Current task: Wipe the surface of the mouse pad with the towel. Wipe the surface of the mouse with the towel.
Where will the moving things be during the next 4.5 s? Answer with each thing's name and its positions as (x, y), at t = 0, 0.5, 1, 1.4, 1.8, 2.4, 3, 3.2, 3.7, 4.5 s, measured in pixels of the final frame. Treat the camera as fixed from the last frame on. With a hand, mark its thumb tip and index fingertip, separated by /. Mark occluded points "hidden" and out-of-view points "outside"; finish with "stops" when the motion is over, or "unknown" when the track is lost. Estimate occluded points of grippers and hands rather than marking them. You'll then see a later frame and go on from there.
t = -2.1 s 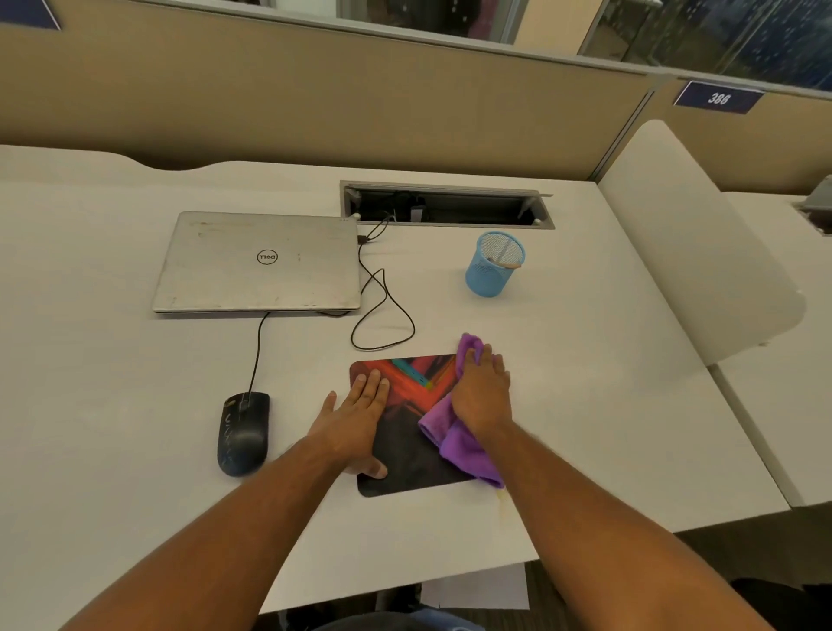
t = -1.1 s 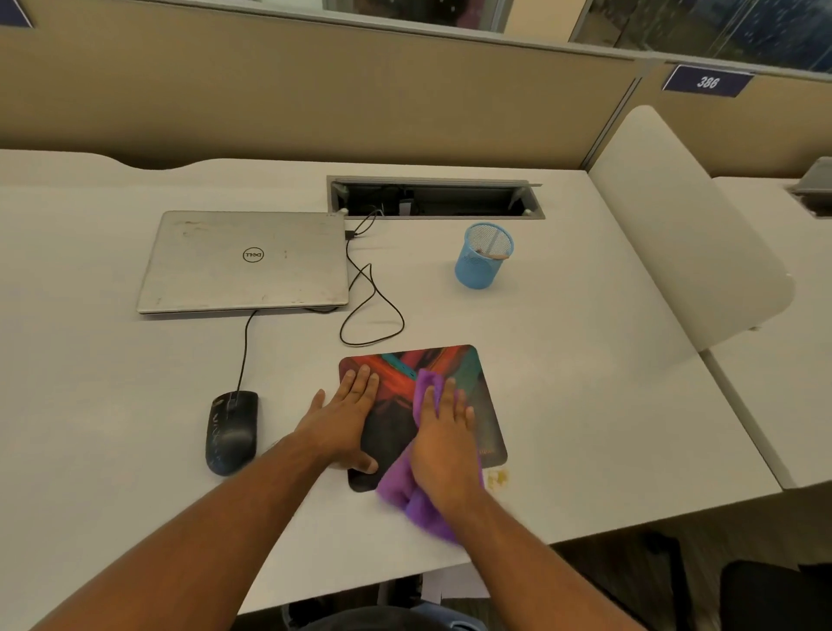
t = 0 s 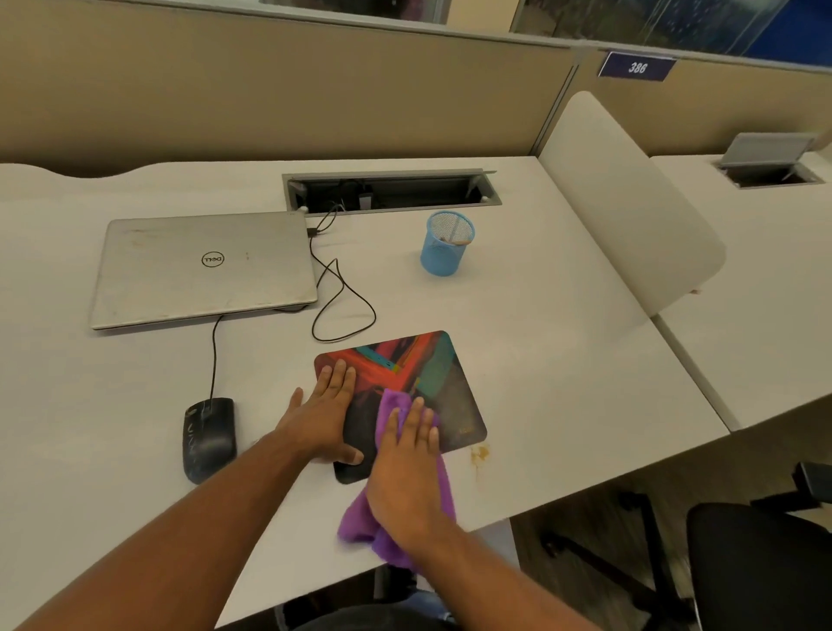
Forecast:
purple towel: (390, 485) (432, 463) (456, 459) (480, 470) (483, 467) (522, 494) (560, 612) (579, 603) (478, 482) (277, 441)
left hand: (363, 454)/(350, 366) (362, 455)/(349, 368) (363, 457)/(348, 369) (364, 456)/(348, 369) (363, 456)/(349, 369) (362, 457)/(348, 369) (365, 455)/(349, 368) (366, 454)/(352, 369) (324, 426)/(312, 378) (218, 487)/(159, 407)
right hand: (379, 452)/(404, 397) (414, 432)/(446, 385) (455, 420)/(483, 376) (466, 448)/(486, 395) (462, 466)/(477, 414) (515, 473)/(540, 440) (584, 570)/(591, 544) (602, 540)/(605, 531) (484, 417)/(474, 427) (220, 390)/(220, 383)

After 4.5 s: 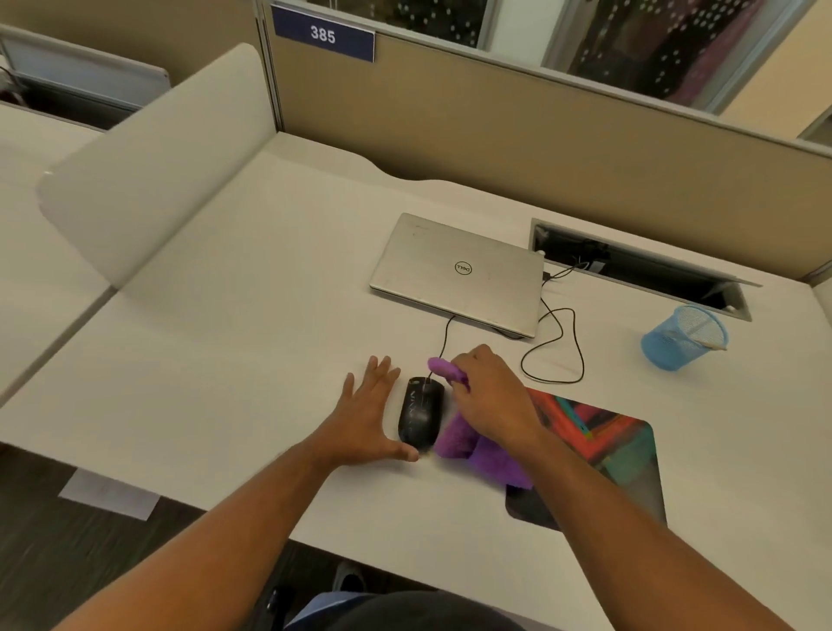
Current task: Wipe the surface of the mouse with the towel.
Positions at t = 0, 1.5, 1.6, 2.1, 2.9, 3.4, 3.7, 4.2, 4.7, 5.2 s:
purple towel: (476, 442) (465, 448) (468, 447) (492, 464) (463, 457) (461, 483) (457, 456) (460, 471) (462, 474) (457, 441)
left hand: (422, 453)/(397, 366) (411, 458)/(410, 377) (408, 462)/(410, 376) (408, 463)/(410, 377) (415, 451)/(408, 363) (422, 450)/(410, 365) stops
right hand: (451, 376)/(450, 370) (440, 474)/(404, 427) (446, 480)/(406, 433) (447, 460)/(441, 460) (448, 396)/(434, 378) (430, 455)/(412, 436) (450, 400)/(426, 388) (444, 438)/(425, 404) (442, 440)/(416, 415) (449, 383)/(437, 377)

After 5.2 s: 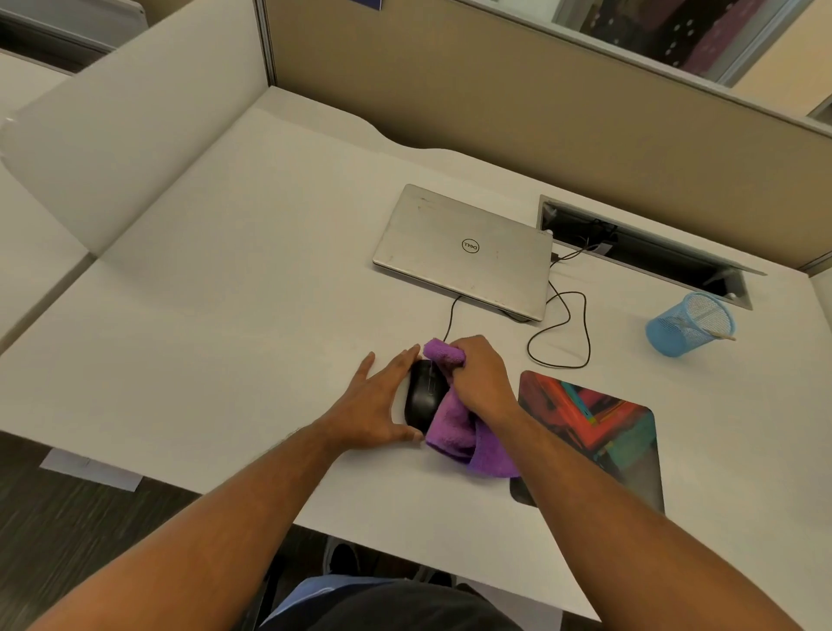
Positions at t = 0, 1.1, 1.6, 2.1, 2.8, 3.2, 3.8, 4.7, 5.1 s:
purple towel: (463, 427) (480, 410) (479, 408) (477, 397) (477, 408) (484, 404) (513, 395) (500, 375) (485, 384)
black wired mouse: (425, 396) (425, 396) (425, 396) (425, 396) (425, 396) (425, 396) (432, 401) (409, 361) (404, 350)
left hand: (429, 436)/(417, 345) (432, 434)/(410, 337) (433, 435)/(409, 336) (426, 424)/(414, 346) (401, 398)/(419, 349) (422, 398)/(421, 350) (430, 419)/(420, 351) (418, 401)/(392, 308) (411, 386)/(379, 299)
right hand: (457, 367)/(444, 361) (450, 402)/(415, 384) (428, 392)/(409, 362) (432, 419)/(408, 403) (420, 465)/(410, 426) (443, 447)/(424, 432) (454, 397)/(447, 394) (459, 355)/(473, 331) (430, 395)/(438, 346)

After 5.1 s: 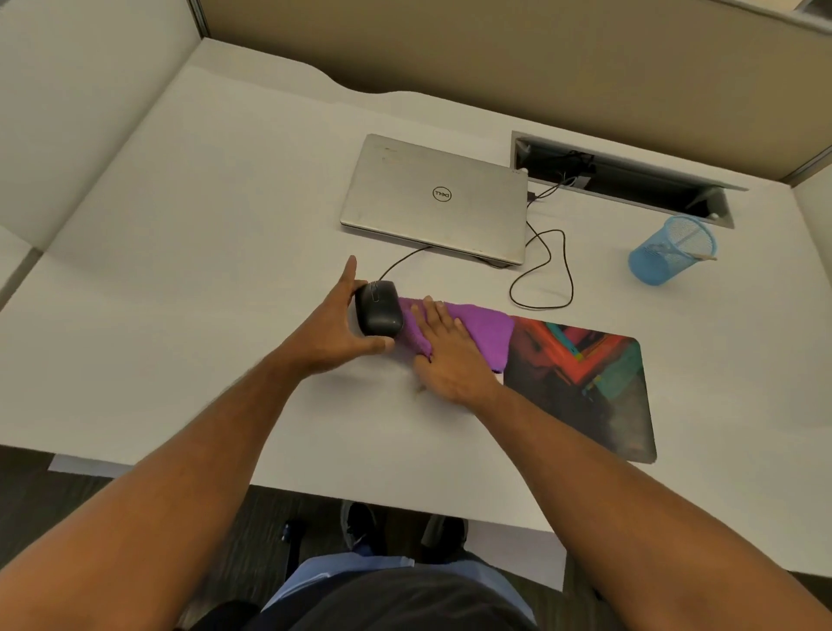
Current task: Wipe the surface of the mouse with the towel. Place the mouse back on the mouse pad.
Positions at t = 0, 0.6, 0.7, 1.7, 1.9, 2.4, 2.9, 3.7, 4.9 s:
purple towel: (468, 334) (450, 421) (460, 434) outside outside (824, 479) (730, 451) stops
colorful black mouse pad: (576, 384) (576, 384) (576, 384) (576, 384) (576, 384) (576, 384) (576, 384) (576, 384) (576, 362)
black wired mouse: (377, 308) (409, 330) (415, 332) (468, 355) (468, 357) (452, 361) (441, 361) (428, 352) (428, 352)
left hand: (393, 345)/(351, 261) (418, 365)/(378, 283) (425, 368)/(384, 287) (476, 395)/(446, 307) (473, 399)/(453, 308) (457, 405)/(448, 313) (447, 405)/(445, 317) (510, 337)/(512, 305) (520, 290)/(519, 278)
right hand: (416, 352)/(419, 302) (431, 449)/(403, 434) (440, 468)/(418, 459) (703, 626)/(675, 625) (777, 579)/(754, 585) outside (691, 403)/(719, 387) (654, 359)/(654, 347) (646, 315)/(642, 315)

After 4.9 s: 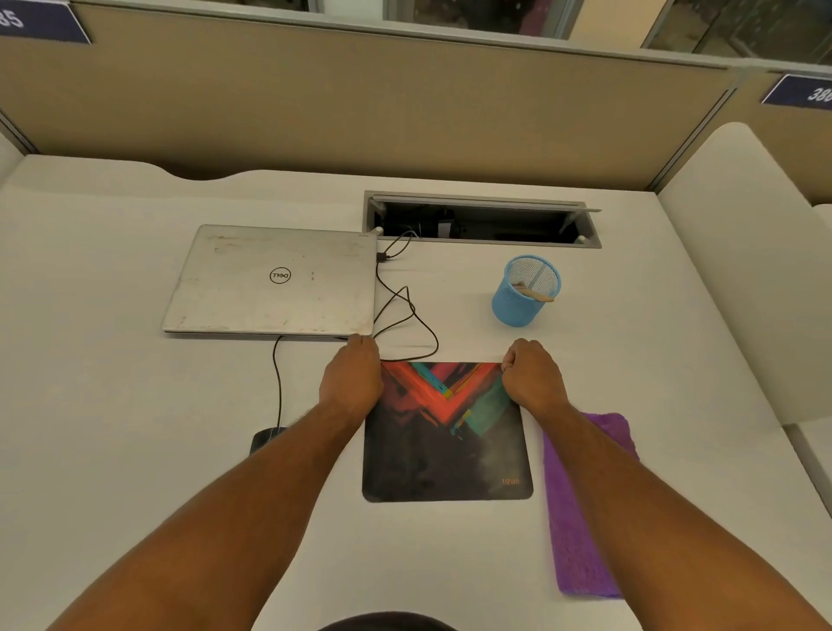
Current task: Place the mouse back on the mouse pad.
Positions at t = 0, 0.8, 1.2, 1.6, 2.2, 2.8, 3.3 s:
black wired mouse: (265, 445) (265, 445) (265, 445) (275, 465) (281, 454) (373, 417) (447, 407)
left hand: (375, 362)/(373, 348) (364, 373)/(361, 357) (257, 412)/(267, 392) (226, 455)/(232, 424) (236, 462)/(234, 421) (248, 467)/(236, 428) (248, 468)/(237, 428)
right hand: (513, 362)/(511, 361) (493, 372)/(505, 362) (375, 412)/(392, 396) (244, 482)/(288, 426) (238, 495)/(283, 428) (357, 450)/(387, 401) (424, 427)/(464, 394)

